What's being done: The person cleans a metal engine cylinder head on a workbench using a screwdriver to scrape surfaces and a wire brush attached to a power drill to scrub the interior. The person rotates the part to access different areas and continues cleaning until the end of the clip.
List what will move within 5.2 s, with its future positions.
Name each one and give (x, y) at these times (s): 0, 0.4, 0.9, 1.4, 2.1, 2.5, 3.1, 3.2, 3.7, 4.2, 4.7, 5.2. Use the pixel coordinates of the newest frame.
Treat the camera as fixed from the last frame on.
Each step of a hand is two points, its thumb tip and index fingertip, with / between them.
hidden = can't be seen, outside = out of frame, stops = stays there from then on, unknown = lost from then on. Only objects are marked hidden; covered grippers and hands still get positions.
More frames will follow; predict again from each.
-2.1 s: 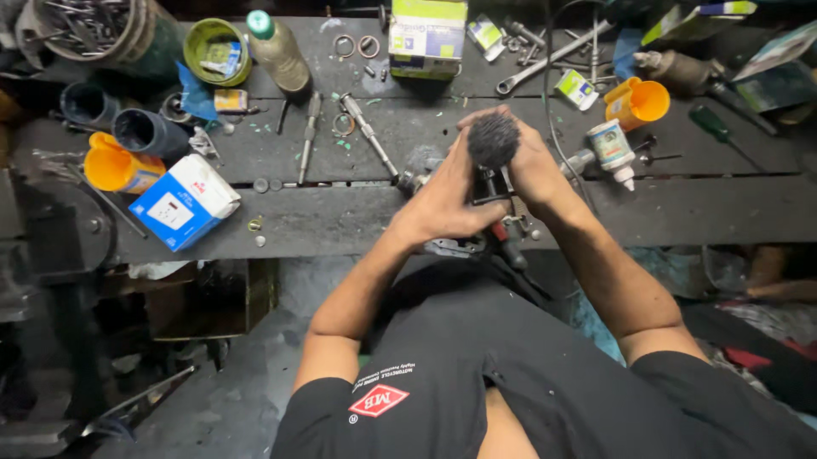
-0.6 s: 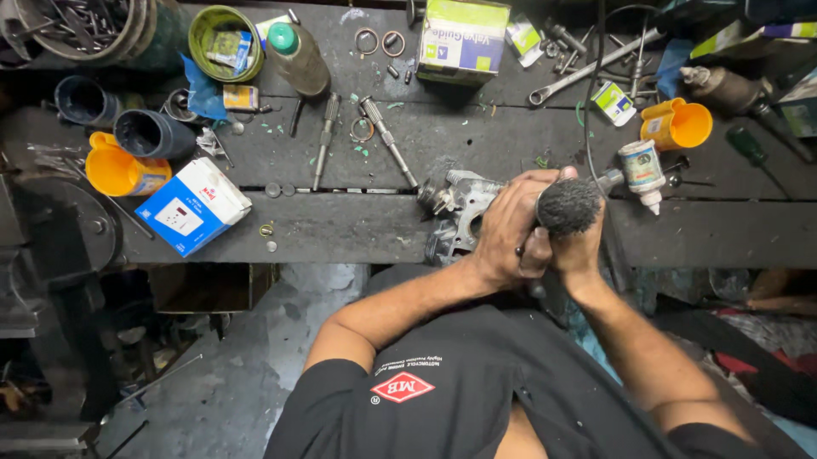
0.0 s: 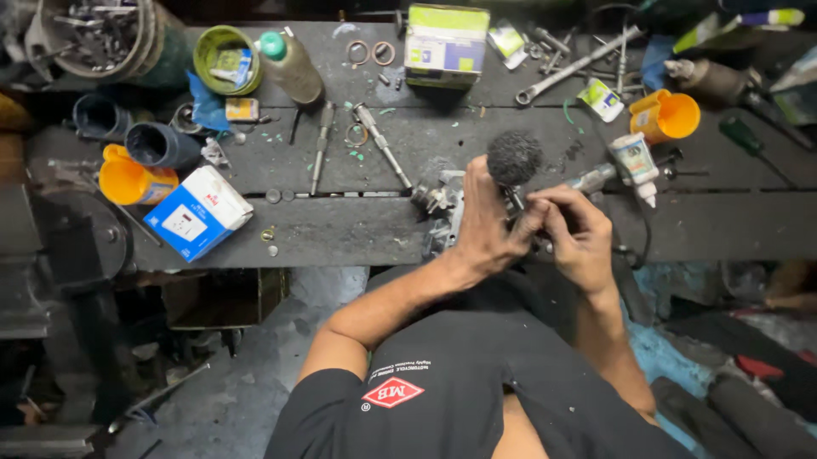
gray power drill with wire cup brush: (513, 204) (510, 210) (521, 212) (520, 211) (514, 223) (497, 212) (512, 152) (500, 142) (485, 134) stops
thin metal chuck key: (518, 204) (515, 218) (534, 224) (528, 224) (544, 228) (525, 218) (538, 160) (522, 152) (509, 142) (510, 139) (509, 145) (507, 146)
left hand: (548, 208)/(510, 160) (545, 224)/(512, 167) (551, 229)/(520, 167) (551, 230)/(524, 170) (519, 227)/(516, 196) (496, 216)/(498, 188) (510, 150)/(514, 133) (494, 138)/(497, 123) (482, 136)/(486, 115) stops
right hand: (535, 200)/(528, 195) (552, 216)/(542, 204) (567, 221)/(552, 207) (575, 219)/(561, 208) (729, 193)/(755, 145) (701, 182)/(674, 156) (736, 162)/(722, 143) (691, 151)/(682, 136) (741, 100)/(690, 92) (637, 63)/(591, 75) (610, 66)/(572, 79) (541, 38)/(512, 56)

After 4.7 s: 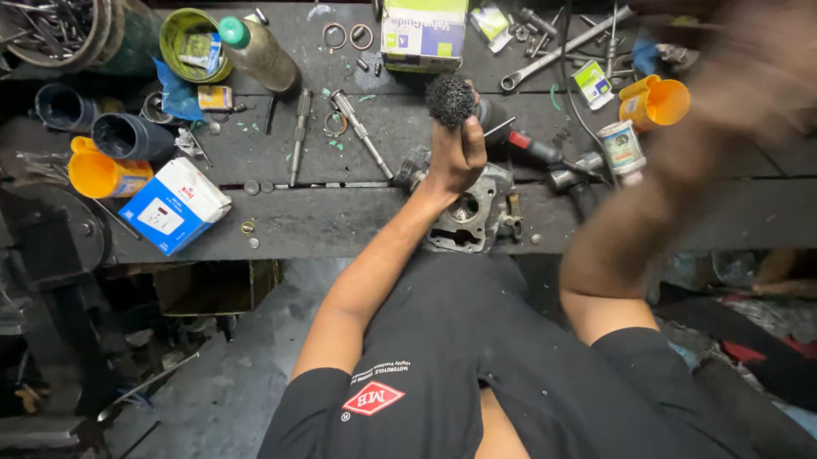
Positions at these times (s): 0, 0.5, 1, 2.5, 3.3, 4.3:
gray power drill with wire cup brush: (472, 120) (473, 119) (467, 128) (515, 131) (625, 212) (545, 227)
metal engine cylinder head: (465, 210) (465, 210) (465, 210) (465, 210) (465, 219) (452, 181)
left hand: (472, 120)/(476, 96) (471, 120)/(474, 96) (472, 118)/(475, 98) (530, 87)/(502, 81) (415, 216)/(431, 176) (402, 178)/(405, 129)
right hand: (594, 39)/(556, 55) (521, 12)/(493, 33) (523, 37)/(509, 45) (549, 205)/(570, 161) (629, 299)/(666, 253) (589, 298)/(597, 236)

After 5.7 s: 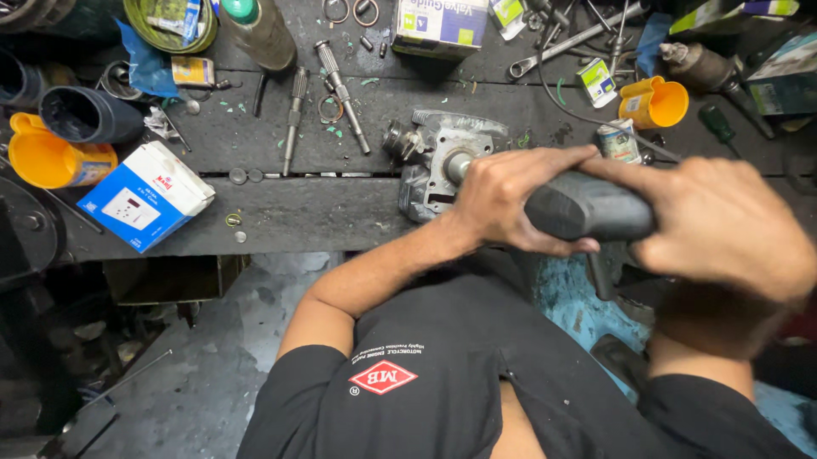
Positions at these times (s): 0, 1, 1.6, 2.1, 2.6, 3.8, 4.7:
gray power drill with wire cup brush: (549, 201) (554, 197) (580, 175) (590, 197) (599, 215) (568, 196) (547, 191)
left hand: (591, 249)/(587, 147) (586, 238)/(568, 158) (626, 217)/(581, 144) (644, 246)/(588, 174) (641, 263)/(614, 195) (586, 238)/(572, 169) (545, 240)/(546, 164)
right hand: (636, 253)/(592, 167) (612, 234)/(584, 159) (668, 205)/(611, 128) (692, 211)/(628, 140) (661, 243)/(638, 179) (619, 258)/(618, 192) (596, 256)/(601, 183)

